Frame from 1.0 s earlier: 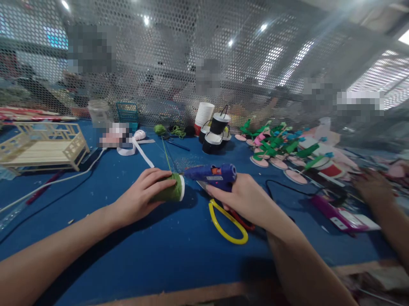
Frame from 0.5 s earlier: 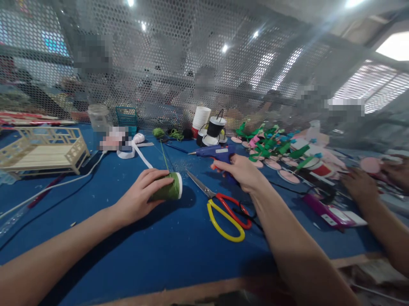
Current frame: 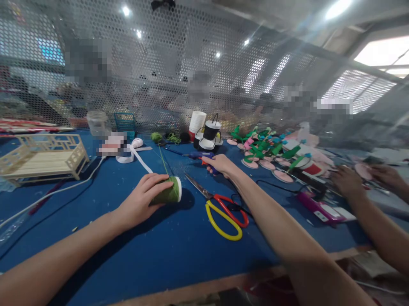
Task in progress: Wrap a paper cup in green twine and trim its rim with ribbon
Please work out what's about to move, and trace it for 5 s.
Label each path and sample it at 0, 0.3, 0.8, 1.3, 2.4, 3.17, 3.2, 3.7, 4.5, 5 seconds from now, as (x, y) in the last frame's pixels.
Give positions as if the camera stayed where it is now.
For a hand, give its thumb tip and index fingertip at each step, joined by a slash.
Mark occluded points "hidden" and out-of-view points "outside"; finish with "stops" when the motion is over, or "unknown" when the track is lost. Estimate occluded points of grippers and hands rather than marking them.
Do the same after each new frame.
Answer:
paper cup wrapped in green twine: (167, 191) (168, 192) (168, 195) (172, 202) (175, 201) (174, 197) (174, 197) (173, 197) (167, 189) (167, 194)
blue hot glue gun: (206, 158) (198, 164) hidden hidden (204, 167) stops
green twine strand: (163, 159) (163, 159) (175, 161) (185, 159) (178, 164) (176, 165) (176, 165) (173, 167) (168, 163) (168, 163)
left hand: (164, 197)/(173, 184) (164, 198)/(174, 185) (169, 206)/(171, 180) (174, 216)/(174, 190) (175, 216)/(178, 187) (173, 212)/(177, 185) (173, 211)/(177, 184) (173, 211)/(177, 186) (171, 199)/(167, 177) (173, 206)/(168, 182)
right hand: (202, 158)/(207, 167) (192, 161)/(196, 169) (175, 162)/(176, 167) (183, 159)/(185, 164) (176, 169)/(180, 175) (174, 173)/(178, 179) (174, 172)/(178, 179) (176, 170)/(177, 178) (176, 197)/(180, 199) (174, 197)/(177, 197)

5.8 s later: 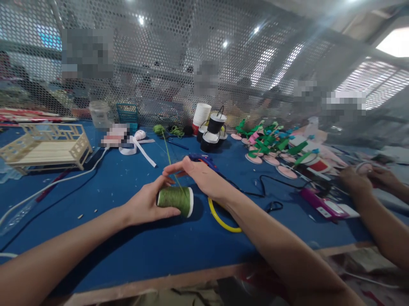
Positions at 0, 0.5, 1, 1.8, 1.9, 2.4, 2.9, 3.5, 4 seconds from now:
paper cup wrapped in green twine: (175, 201) (176, 202) (173, 193) (167, 185) stops
blue hot glue gun: (206, 161) (206, 161) (203, 159) (217, 168) (218, 173) (215, 180) (216, 178) stops
green twine strand: (171, 163) (168, 160) (164, 153) stops
left hand: (178, 210)/(175, 187) (177, 214)/(184, 187) (175, 203)/(180, 181) (171, 192)/(170, 173) (170, 190)/(169, 172) (170, 189)/(168, 172) (170, 190)/(170, 172) stops
right hand: (181, 156)/(163, 173) (164, 152)/(162, 173) (208, 169)/(208, 168) (209, 182)/(215, 188) (208, 186)/(219, 193) (209, 190)/(222, 197) (208, 189)/(218, 195) (208, 189)/(220, 198) (209, 187)/(222, 196)

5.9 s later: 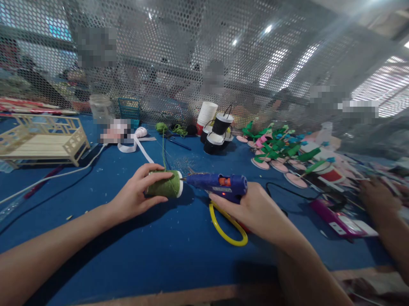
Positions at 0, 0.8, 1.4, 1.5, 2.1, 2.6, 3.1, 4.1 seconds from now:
left hand: (165, 195)/(172, 176) (168, 192)/(168, 171) (168, 191)/(167, 171) (168, 193)/(168, 171) (165, 197)/(176, 181) (166, 198)/(178, 186) (166, 192)/(170, 172) (166, 192)/(168, 170)
right hand: (212, 195)/(232, 205) (211, 198)/(227, 209) (212, 199)/(228, 209) (212, 197)/(225, 207) (212, 191)/(226, 203) (210, 188)/(224, 198) (210, 196)/(224, 205) (209, 193)/(224, 202)

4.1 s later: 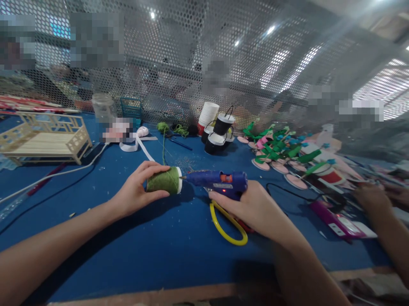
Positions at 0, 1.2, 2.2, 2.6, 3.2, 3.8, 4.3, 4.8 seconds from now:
paper cup wrapped in green twine: (164, 181) (168, 185) (169, 190) (168, 189) (173, 198) (175, 196) (173, 192) (171, 185)
blue hot glue gun: (222, 180) (212, 157) (220, 165) stops
green twine strand: (164, 151) (164, 151) (166, 153) (191, 148) (187, 153) (182, 158) (180, 158) (174, 155)
left hand: (168, 190)/(170, 169) (165, 194)/(175, 179) (166, 199)/(178, 186) (170, 201)/(173, 171) (175, 211)/(177, 184) (173, 211)/(180, 183) (173, 208)/(178, 180) (167, 198)/(174, 176)
right hand: (210, 192)/(225, 201) (210, 158)/(211, 168) (164, 160)/(165, 178) (188, 147)/(189, 156) (185, 151)/(187, 160) (180, 161)/(184, 170) (179, 165)/(183, 174) (188, 159)/(189, 179)

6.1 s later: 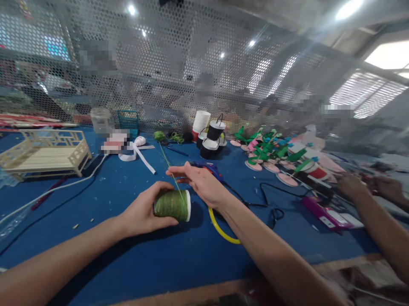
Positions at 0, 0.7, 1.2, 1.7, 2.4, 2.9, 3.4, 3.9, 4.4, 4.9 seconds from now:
paper cup wrapped in green twine: (173, 206) (172, 203) (170, 202) (168, 199) (165, 192) (165, 191) (164, 189) (164, 190) (168, 194) (169, 194)
blue hot glue gun: (210, 169) (208, 167) (208, 149) (213, 166) (214, 184) (214, 187) (214, 192) (214, 192) (216, 185) (216, 184)
green twine strand: (171, 170) (163, 161) stops
left hand: (177, 220)/(175, 191) (175, 216)/(179, 190) (173, 215)/(176, 189) (171, 211)/(175, 186) (170, 202)/(171, 180) (170, 201)/(171, 179) (170, 197)/(167, 177) (170, 198)/(169, 178) (170, 204)/(176, 183) (168, 203)/(176, 184)
right hand: (184, 161)/(168, 171) (210, 169)/(212, 170) (205, 163)/(205, 163) (206, 181)/(205, 180) (206, 194)/(207, 196) (206, 197)/(214, 205) (206, 201)/(220, 210) (207, 202)/(222, 211) (208, 196)/(217, 203) (208, 195)/(217, 202)

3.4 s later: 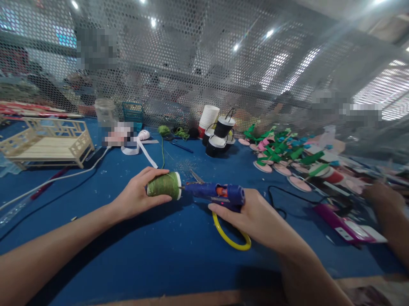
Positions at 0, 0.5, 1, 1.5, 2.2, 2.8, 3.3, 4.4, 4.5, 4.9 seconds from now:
blue hot glue gun: (219, 193) (218, 193) (221, 185) (221, 184) (220, 189) (219, 192) (219, 185) (215, 194) (215, 194) (222, 180)
left hand: (170, 195)/(169, 174) (171, 196)/(170, 174) (170, 203)/(177, 180) (168, 201)/(178, 182) (168, 198)/(173, 176) (170, 197)/(172, 174) (167, 201)/(177, 182) (170, 194)/(170, 171) (170, 193)/(169, 171) (170, 198)/(174, 176)
right hand: (210, 202)/(224, 213) (210, 203)/(226, 214) (211, 196)/(221, 205) (212, 195)/(222, 204) (211, 200)/(226, 211) (212, 202)/(228, 214) (211, 194)/(220, 204) (208, 202)/(219, 212) (208, 203)/(220, 213) (210, 194)/(224, 205)

